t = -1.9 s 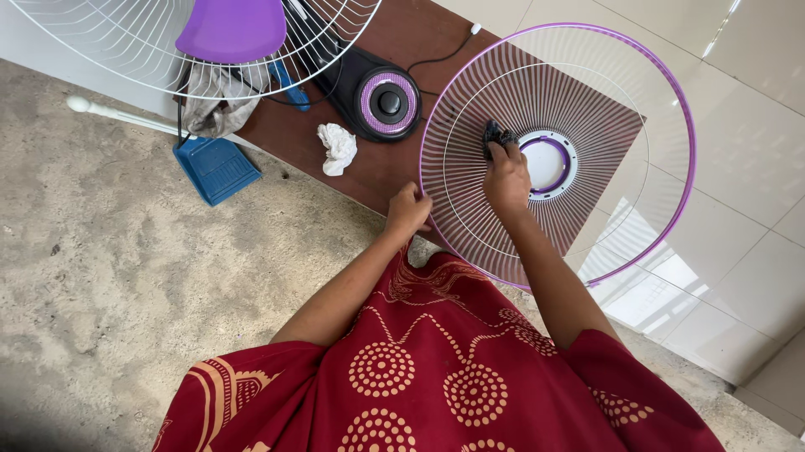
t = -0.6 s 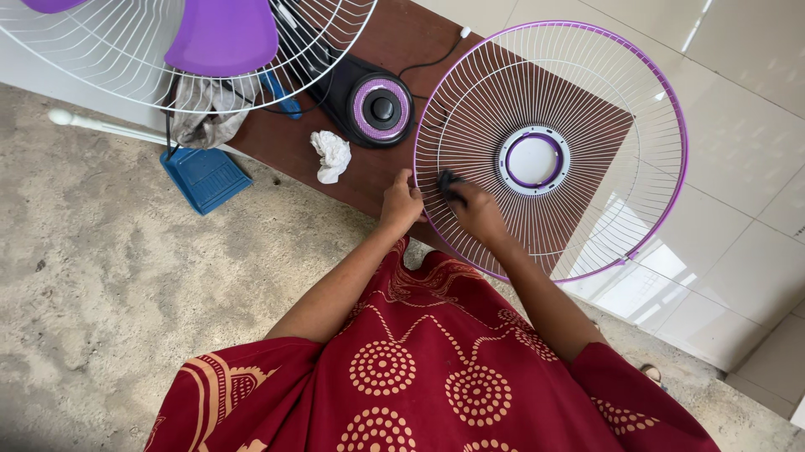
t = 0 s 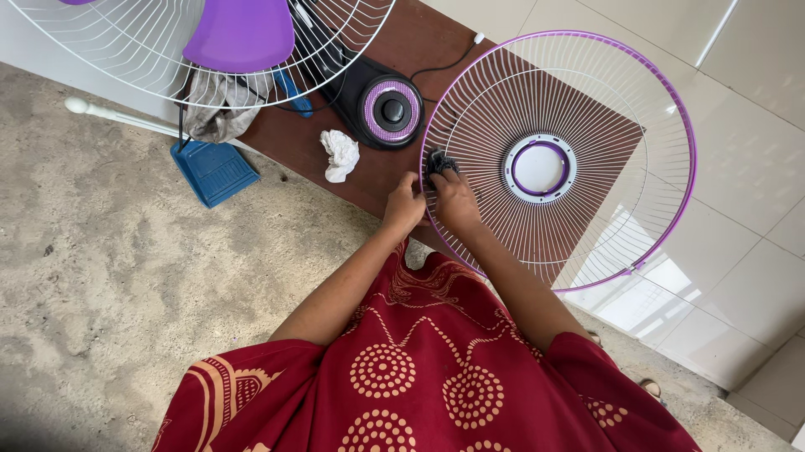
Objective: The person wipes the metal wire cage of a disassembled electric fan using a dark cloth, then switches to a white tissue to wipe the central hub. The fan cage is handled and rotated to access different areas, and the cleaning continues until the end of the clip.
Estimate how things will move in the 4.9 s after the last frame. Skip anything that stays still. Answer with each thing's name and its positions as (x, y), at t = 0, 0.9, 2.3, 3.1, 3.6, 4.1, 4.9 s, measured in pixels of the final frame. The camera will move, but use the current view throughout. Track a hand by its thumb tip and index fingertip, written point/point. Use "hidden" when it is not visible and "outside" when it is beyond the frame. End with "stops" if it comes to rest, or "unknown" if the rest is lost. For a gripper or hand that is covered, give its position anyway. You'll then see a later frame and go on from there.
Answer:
white wire fan cage with purple rim: (552, 163) (549, 159) (552, 153) (555, 160) (561, 165) (565, 149) (612, 24)
dark cloth: (440, 164) (478, 172) (500, 159) (481, 144) (456, 145) (491, 184) (599, 103)
left hand: (425, 195)/(422, 180) (424, 186)/(424, 168) (427, 178)/(427, 165) (430, 187)/(426, 168) (449, 170)/(446, 152) (464, 130)/(458, 107) (546, 72)/(543, 42)
right hand: (447, 196)/(436, 173) (481, 199)/(472, 181) (502, 182)/(489, 167) (482, 166)/(473, 145) (456, 162)/(457, 142) (469, 228)/(491, 194) (579, 130)/(598, 117)

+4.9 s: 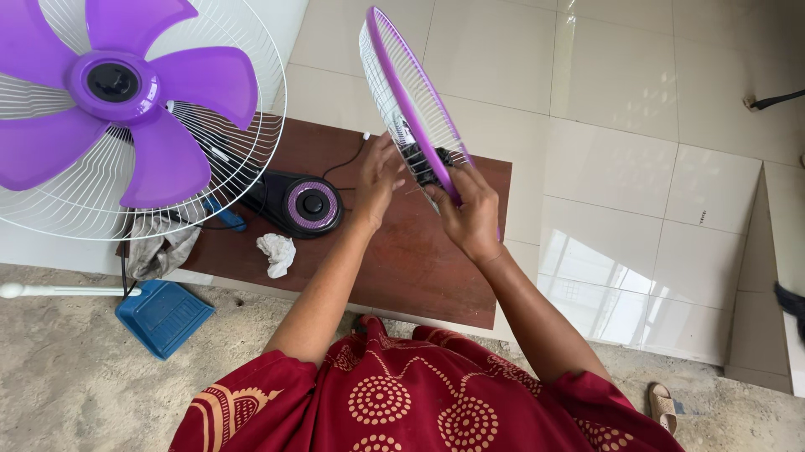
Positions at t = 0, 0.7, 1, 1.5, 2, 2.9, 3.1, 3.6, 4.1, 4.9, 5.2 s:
white wire fan cage with purple rim: (415, 113) (459, 96) (467, 112) (443, 170) (422, 194) (419, 195) (423, 192) (432, 190) (438, 190) (425, 221) (432, 220)
dark cloth: (434, 166) (498, 133) (505, 158) (479, 241) (451, 281) (488, 285) (509, 263) (483, 220) (495, 227) (470, 272) (475, 264)
left hand: (396, 153)/(391, 132) (436, 150)/(421, 127) (465, 189)/(453, 152) (452, 231)/(448, 201) (368, 222)/(336, 209) (367, 229)/(331, 213) (373, 235)/(333, 218) (380, 232)/(349, 213) (384, 228)/(349, 204) (345, 263)/(326, 236) (356, 239)/(327, 224)
right hand: (429, 188)/(439, 175) (507, 139)/(501, 140) (513, 157)/(507, 164) (495, 235)/(484, 237) (466, 268)/(453, 277) (504, 277)/(499, 287) (524, 256)/(519, 267) (482, 209)/(493, 198) (488, 207)/(495, 203) (466, 253)/(479, 247) (478, 241)/(481, 239)

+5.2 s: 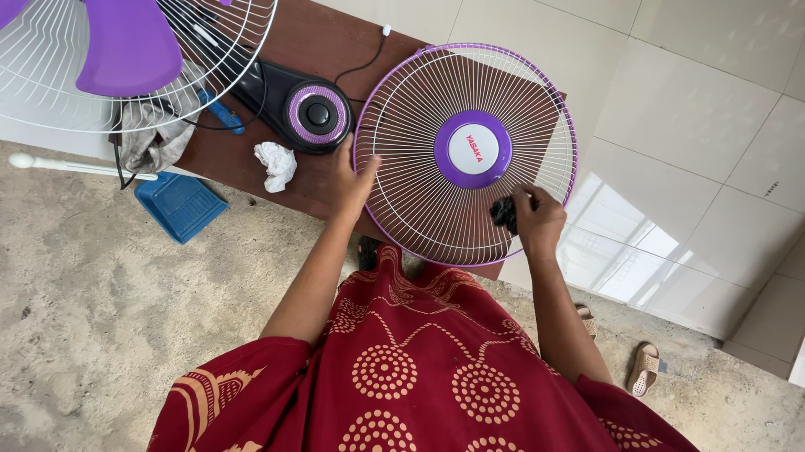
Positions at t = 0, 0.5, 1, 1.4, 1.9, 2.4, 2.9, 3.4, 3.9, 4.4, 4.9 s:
white wire fan cage with purple rim: (468, 153) (468, 152) (464, 150) (463, 151) (468, 152) (481, 154) (488, 169) (489, 177) (498, 173) (495, 168) (498, 161)
dark cloth: (506, 212) (449, 217) (450, 199) (459, 164) (437, 167) (401, 188) (393, 175) (448, 143) (455, 153) (465, 171) (387, 218)
left hand: (378, 159)/(349, 136) (406, 186)/(380, 142) (404, 183)/(378, 138) (404, 183)/(378, 138) (390, 173)/(380, 137) (382, 164)/(381, 144) (381, 162)/(380, 152) (406, 193)/(386, 154) (403, 198)/(392, 165) (413, 157)/(421, 150) (409, 151)/(413, 152)
right hand: (516, 188)/(519, 185) (449, 225)/(452, 208) (446, 215)/(449, 200) (460, 183)/(457, 165) (449, 182)/(436, 165) (417, 206)/(399, 193) (405, 194)/(388, 184) (445, 168)/(436, 150) (457, 173)/(446, 155) (473, 191)/(460, 185) (402, 237)/(395, 234)

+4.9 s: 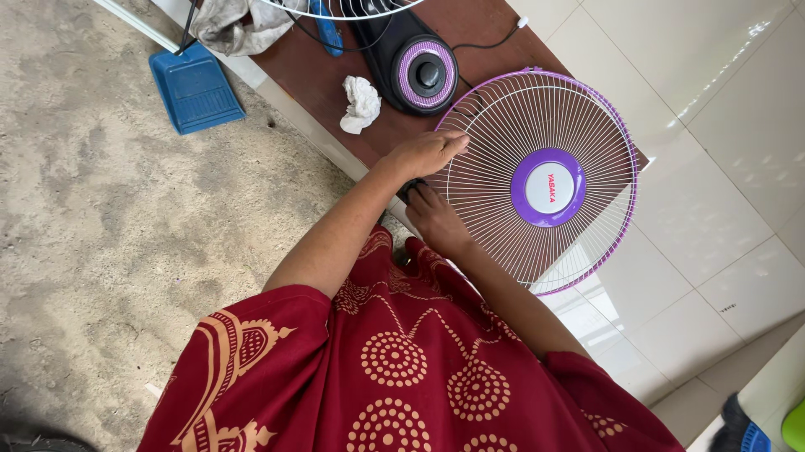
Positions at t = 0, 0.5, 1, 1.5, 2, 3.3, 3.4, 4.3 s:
white wire fan cage with purple rim: (538, 185) (537, 184) (536, 176) (533, 172) stops
dark cloth: (411, 191) (530, 182) (524, 174) (415, 191) (439, 168) (523, 184) (525, 184) (434, 195)
left hand: (463, 137)/(461, 140) (466, 142)/(457, 150) (451, 154)/(463, 144) (441, 156)/(463, 136) (440, 148)/(462, 142) (442, 197)/(455, 180) (444, 200)/(455, 183) (451, 160)/(482, 143)
right hand: (417, 216)/(413, 210) (532, 202)/(528, 186) (507, 193)/(521, 179) (417, 220)/(408, 212) (435, 196)/(425, 178) (518, 205)/(522, 182) (519, 204)/(522, 183) (426, 224)/(420, 203)

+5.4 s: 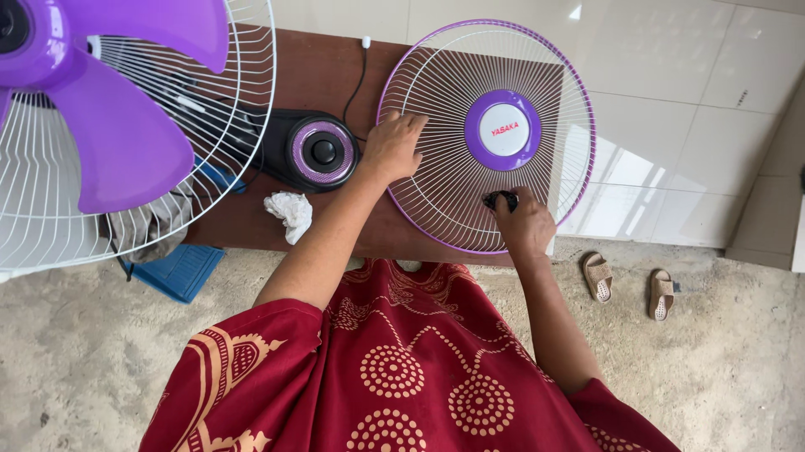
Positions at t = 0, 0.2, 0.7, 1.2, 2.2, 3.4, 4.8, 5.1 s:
white wire fan cage with purple rim: (491, 134) (492, 134) (493, 131) (473, 112) (467, 116) (475, 120) (471, 122) (478, 117)
dark cloth: (501, 200) (494, 206) (513, 196) (535, 151) (453, 214) (454, 130) (468, 201) (495, 192)
left hand: (415, 155)/(422, 116) (416, 149)/(424, 116) (425, 154)/(432, 129) (437, 186)/(436, 164) (410, 172)/(419, 136) (416, 138)/(408, 118) (404, 142)/(402, 124) (421, 153)/(416, 138)
right hand: (507, 198)/(516, 195) (498, 204)/(512, 193) (513, 190)/(522, 184) (531, 147)/(535, 135) (466, 226)/(447, 225) (462, 153)/(446, 133) (466, 204)/(490, 177) (492, 191)/(512, 167)

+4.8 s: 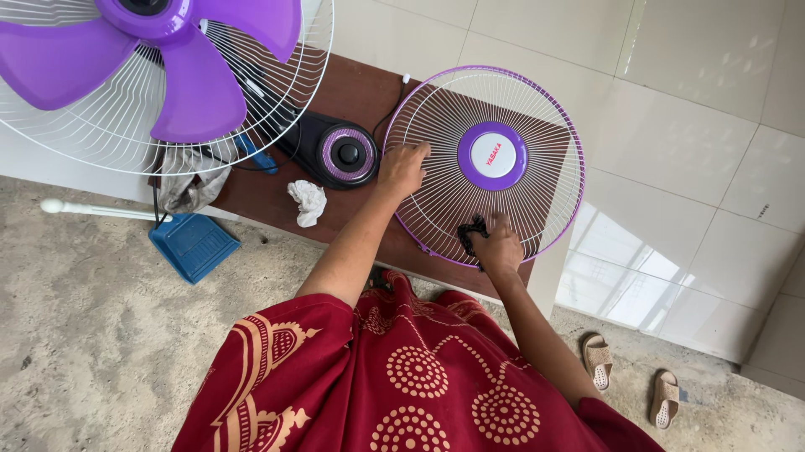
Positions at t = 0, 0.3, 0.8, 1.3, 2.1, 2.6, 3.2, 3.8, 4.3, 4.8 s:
white wire fan cage with purple rim: (487, 163) (494, 159) (489, 159) (499, 171) (503, 170) (506, 172) (505, 172) (504, 172) (511, 183) (523, 162)
dark cloth: (473, 235) (500, 231) (549, 202) (519, 190) (496, 190) (438, 248) (426, 247) (502, 227) (505, 249) (562, 235)
left hand: (424, 170)/(425, 154) (438, 181)/(435, 167) (469, 234)/(466, 221) (441, 203)/(440, 177) (434, 209)/(437, 178) (423, 199)/(443, 182) (419, 202)/(443, 184) (430, 183)/(430, 176) (454, 167)/(453, 145) (468, 191)/(457, 173)
right hand: (470, 237)/(497, 217) (496, 229)/(519, 211) (547, 206)/(549, 179) (525, 193)/(523, 179) (498, 207)/(490, 192) (447, 268)/(432, 258) (434, 261)/(419, 256) (504, 232)/(521, 228) (505, 255)/(521, 245) (563, 237)/(570, 222)

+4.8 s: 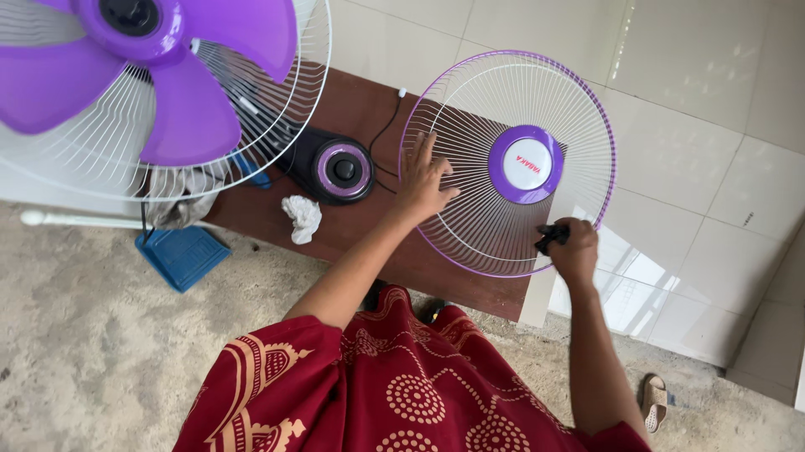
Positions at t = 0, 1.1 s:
white wire fan cage with purple rim: (512, 163) (463, 158)
dark cloth: (551, 237) (486, 194)
left hand: (457, 191)/(446, 173) (437, 225)/(428, 217)
right hand: (552, 239)/(559, 224) (495, 215)/(482, 198)

